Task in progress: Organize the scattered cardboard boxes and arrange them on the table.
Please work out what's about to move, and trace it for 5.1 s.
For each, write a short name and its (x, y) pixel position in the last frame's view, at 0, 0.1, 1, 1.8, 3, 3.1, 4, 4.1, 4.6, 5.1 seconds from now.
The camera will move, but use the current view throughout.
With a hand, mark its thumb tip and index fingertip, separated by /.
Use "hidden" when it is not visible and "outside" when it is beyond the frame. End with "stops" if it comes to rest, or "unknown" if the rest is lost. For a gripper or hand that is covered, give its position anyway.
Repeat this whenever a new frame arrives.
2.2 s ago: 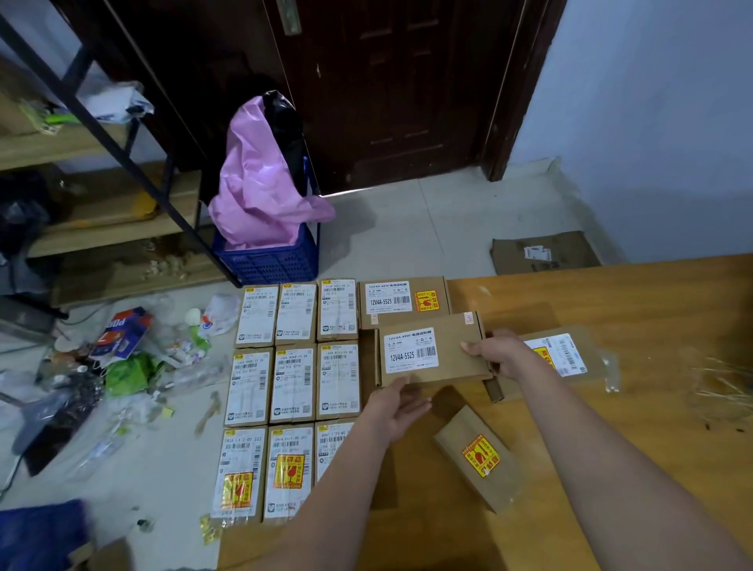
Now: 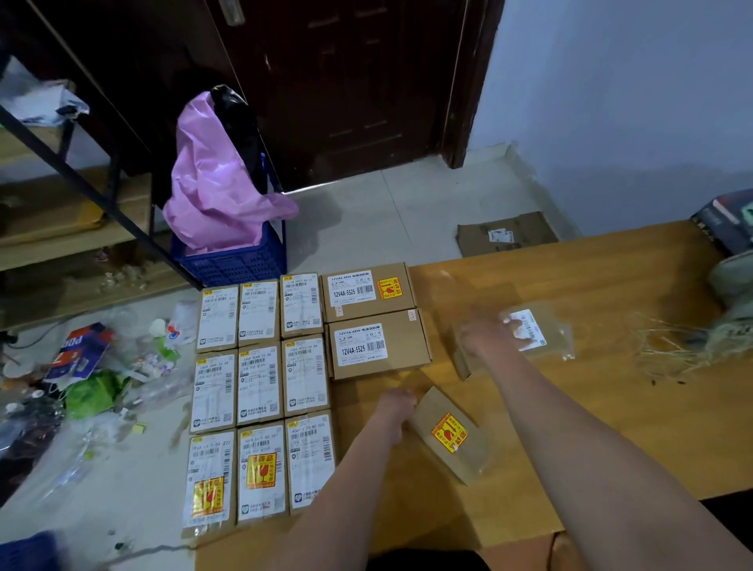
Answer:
long brown cardboard box with label and fragile sticker: (508, 336) (513, 339) (531, 347) (387, 394) (356, 409) (358, 412) (381, 438) (381, 445) (377, 441) (374, 436)
small taped cardboard box with fragile stickers: (449, 434) (452, 436) (535, 448) stops

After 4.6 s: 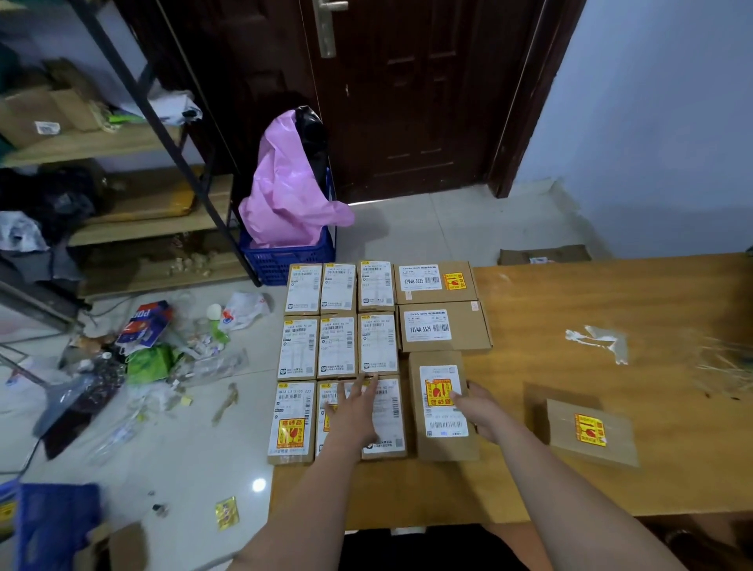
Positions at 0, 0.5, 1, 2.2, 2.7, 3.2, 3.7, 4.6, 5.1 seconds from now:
long brown cardboard box with label and fragile sticker: (442, 405) (440, 400) (472, 426) (454, 385) (444, 404) (433, 397) stops
left hand: (378, 441)/(374, 374) (387, 419)/(376, 369) (468, 411)/(423, 381) (425, 379)/(413, 371) (383, 439)/(378, 373) (380, 439)/(380, 372) (362, 357)/(353, 326) (313, 283)/(291, 275) (302, 281)/(275, 290)
right hand: (449, 397)/(448, 390) (447, 391)/(458, 383) (464, 414)/(489, 408) (458, 382)/(461, 384) (454, 395)/(452, 391) (441, 388)/(439, 383) (434, 348)/(464, 347) (458, 276)/(471, 267) (459, 283)/(482, 281)

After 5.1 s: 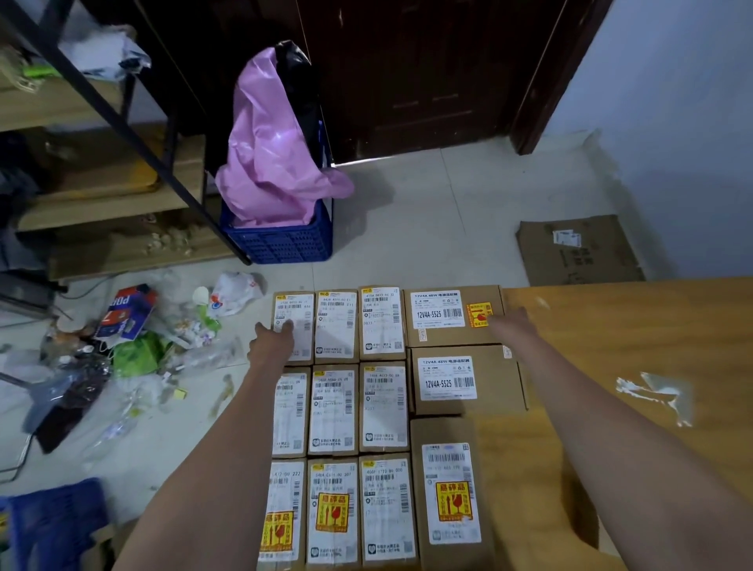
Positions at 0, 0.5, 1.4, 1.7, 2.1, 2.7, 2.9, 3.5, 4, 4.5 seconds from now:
small taped cardboard box with fragile stickers: (607, 536) (607, 536) (607, 536) (607, 536) (607, 536) (607, 536) (607, 536) (639, 520) (605, 479) (531, 446)
left hand: (288, 321)/(256, 328) (290, 363)/(265, 384) (288, 508)/(270, 504) (283, 501)/(270, 502) (276, 476)/(250, 475) (511, 446)/(488, 421) (562, 463)/(537, 439) (566, 473)/(542, 444) (588, 454)/(567, 455) (546, 453)/(488, 415)
right hand: (488, 320)/(515, 313) (468, 362)/(503, 361) (445, 485)/(468, 476) (445, 483)/(463, 474) (475, 462)/(512, 452) (593, 471)/(637, 429) (609, 516)/(642, 452) (614, 532)/(624, 472) (635, 444)/(588, 450) (559, 475)/(557, 441)

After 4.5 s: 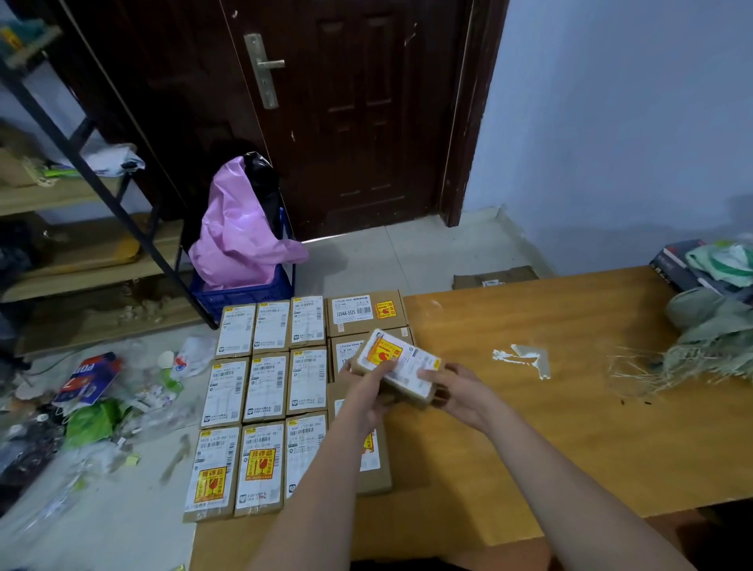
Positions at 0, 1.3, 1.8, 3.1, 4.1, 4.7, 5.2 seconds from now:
small taped cardboard box with fragile stickers: (398, 367) (408, 412) stops
left hand: (402, 364)/(375, 359) (363, 436)/(351, 376) (367, 428)/(351, 373) (245, 338)/(222, 330) (220, 375)/(199, 383) (222, 421)/(212, 438) (215, 439)/(201, 452)
right hand: (415, 382)/(425, 373) (410, 414)/(418, 410) (405, 409)/(410, 406) (389, 315)/(395, 313) (397, 361)/(407, 365) (399, 411)/(400, 411) (403, 423)/(399, 421)

